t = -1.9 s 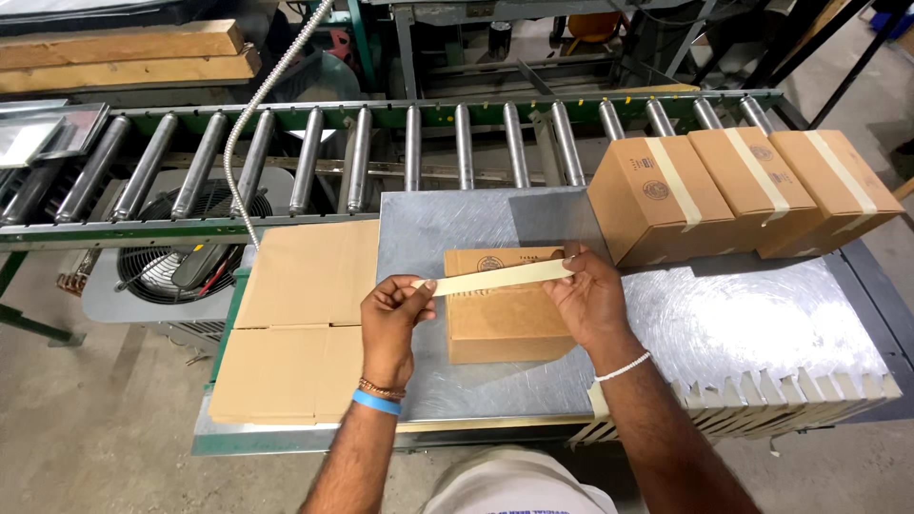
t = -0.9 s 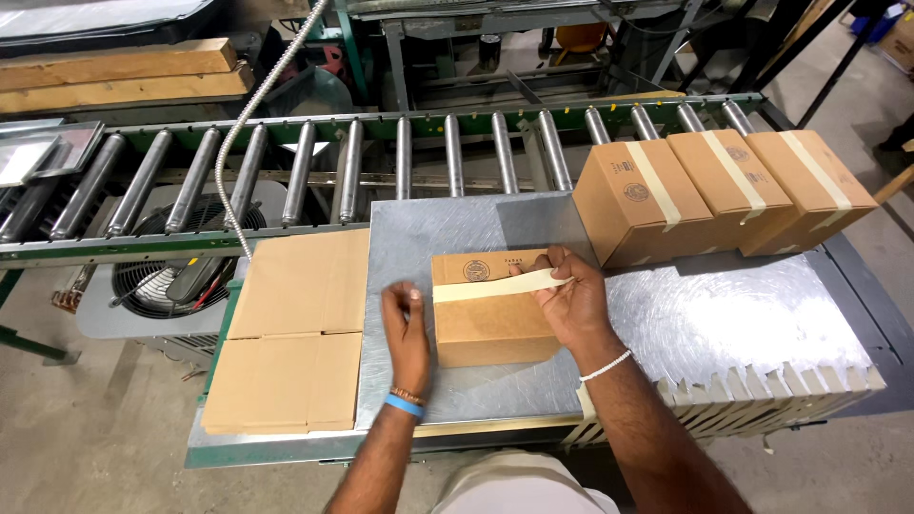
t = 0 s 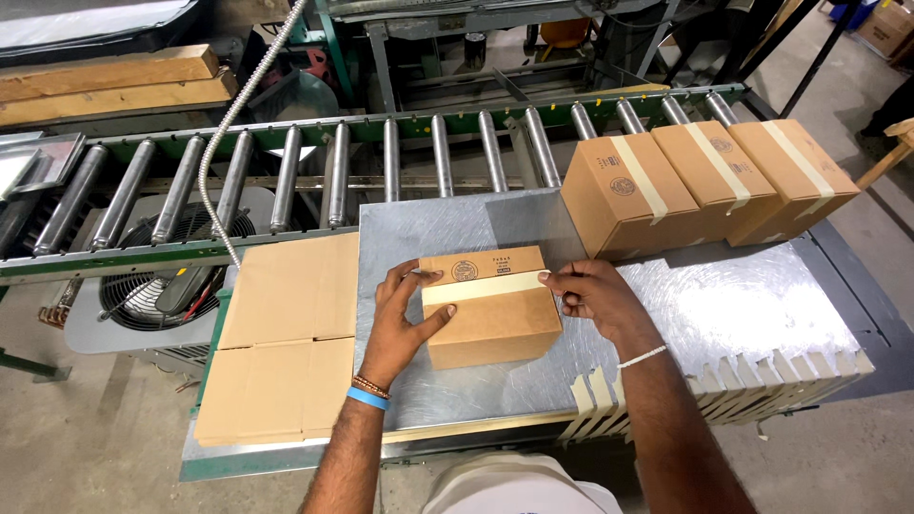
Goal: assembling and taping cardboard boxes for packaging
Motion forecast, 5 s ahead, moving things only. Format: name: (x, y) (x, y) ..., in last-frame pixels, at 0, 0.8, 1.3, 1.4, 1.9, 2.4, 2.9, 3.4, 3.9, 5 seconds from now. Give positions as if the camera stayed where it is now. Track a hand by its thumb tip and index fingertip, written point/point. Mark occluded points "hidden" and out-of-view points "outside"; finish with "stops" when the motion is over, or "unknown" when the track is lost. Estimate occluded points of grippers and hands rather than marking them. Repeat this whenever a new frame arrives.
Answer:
brown cardboard box: (490, 304) (488, 301) (486, 306) (486, 306) (485, 305) (494, 280) (646, 165) (836, 126) (827, 113) (827, 113)
strip of masking tape: (486, 287) (484, 288) (485, 291) (485, 292) (483, 290) (496, 263) (662, 125) (884, 91) (857, 83) (857, 83)
brown cardboard box: (628, 193) (628, 193) (628, 193) (628, 193) (628, 193) (628, 193) (628, 193) (628, 193) (611, 195) (715, 110)
left hand: (454, 310)/(440, 278) (526, 318)/(521, 271) (473, 335)/(438, 282) (471, 335)/(438, 283) (458, 333)/(435, 279) (442, 273)/(410, 238) (382, 323)/(362, 306) (569, 249)/(520, 211) (642, 187)/(593, 205) (809, 107)/(705, 131)
right hand: (544, 280)/(555, 286) (538, 285)/(552, 290) (542, 288)/(541, 289) (545, 290)/(538, 295) (553, 298)/(558, 300) (498, 351)/(528, 273) (638, 222)/(712, 167) (840, 154)/outside (659, 257)/(683, 209) (755, 182)/(823, 112)

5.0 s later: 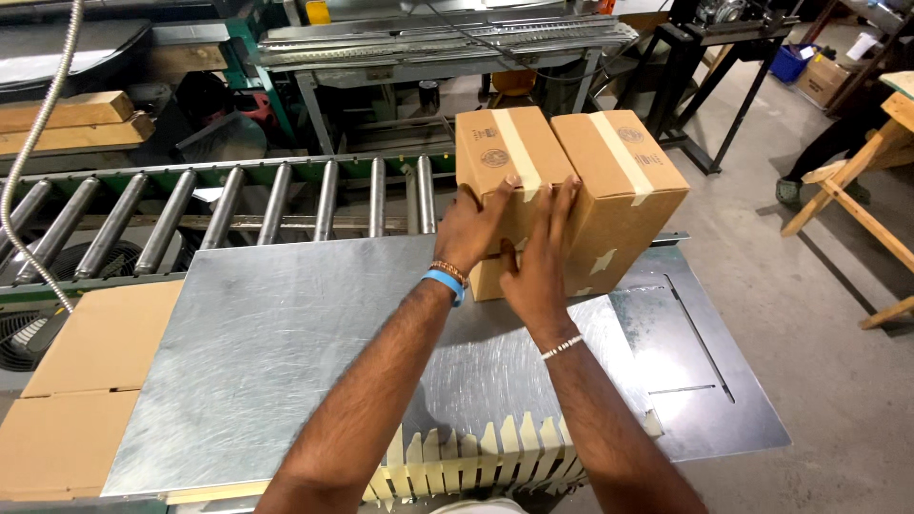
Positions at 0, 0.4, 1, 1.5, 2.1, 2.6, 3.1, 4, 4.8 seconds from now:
brown cardboard box: (514, 171) (495, 180) stops
brown cardboard box: (79, 390) (79, 390) (79, 390) (103, 398) outside (127, 350) (271, 339) stops
left hand: (520, 178)/(478, 194) (372, 244)/(354, 246) (92, 448)/(69, 494) (112, 458)/(65, 502) outside outside (181, 364)/(230, 317) (217, 315)/(186, 270) (264, 400)/(238, 319)
right hand: (511, 245)/(547, 182) (459, 285)/(469, 242) (272, 362)/(268, 321) (209, 399)/(207, 359) (267, 350)/(283, 318) (294, 325)/(336, 262) (305, 382)/(369, 272) (314, 329)/(343, 270) (338, 323)/(335, 286)

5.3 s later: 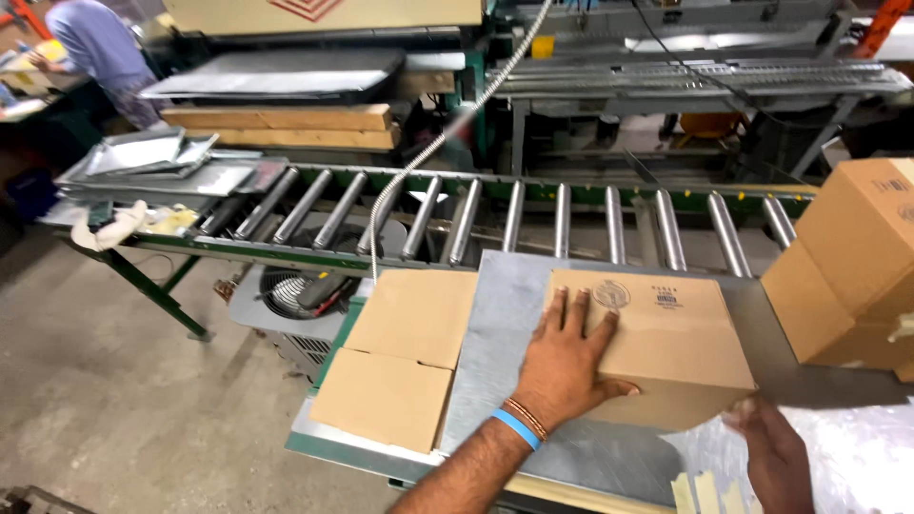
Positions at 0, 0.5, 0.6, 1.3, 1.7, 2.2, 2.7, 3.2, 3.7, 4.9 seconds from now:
strip of masking tape: (683, 494) (683, 494) (683, 494) outside outside (615, 351) (620, 326) (607, 316) (628, 309) (646, 315)
left hand: (636, 392)/(612, 312) (616, 389)/(606, 313) (618, 391)/(607, 314) (617, 383)/(597, 306) (619, 381)/(597, 305) (628, 372)/(610, 313) (635, 343)/(593, 331) (546, 355)/(548, 341) (545, 305)/(536, 317) (583, 332)/(586, 300)
right hand: (749, 403)/(731, 398) (716, 446)/(709, 423) (702, 460)/(696, 434) outside outside (670, 281)/(669, 273) (674, 291)/(673, 292) (697, 293)/(702, 296) (745, 308)/(750, 321) (740, 314)/(756, 323)

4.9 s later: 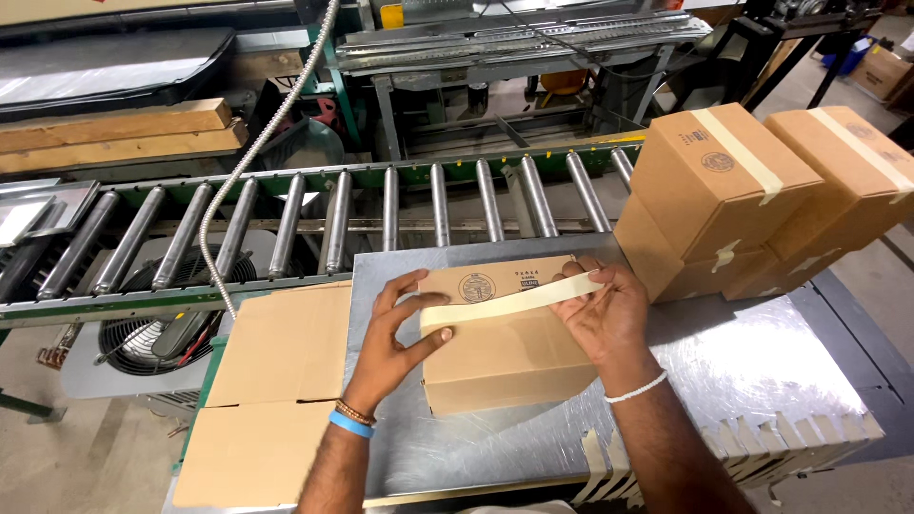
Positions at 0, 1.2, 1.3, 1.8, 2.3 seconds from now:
left hand: (451, 334)/(449, 299) (449, 336)/(449, 299) (439, 348)/(461, 288) (538, 348)/(495, 292) (430, 348)/(375, 315)
right hand: (591, 280)/(606, 284) (589, 297)/(586, 312) (588, 301)/(580, 303) (581, 300)/(582, 309) (573, 310)/(562, 317)

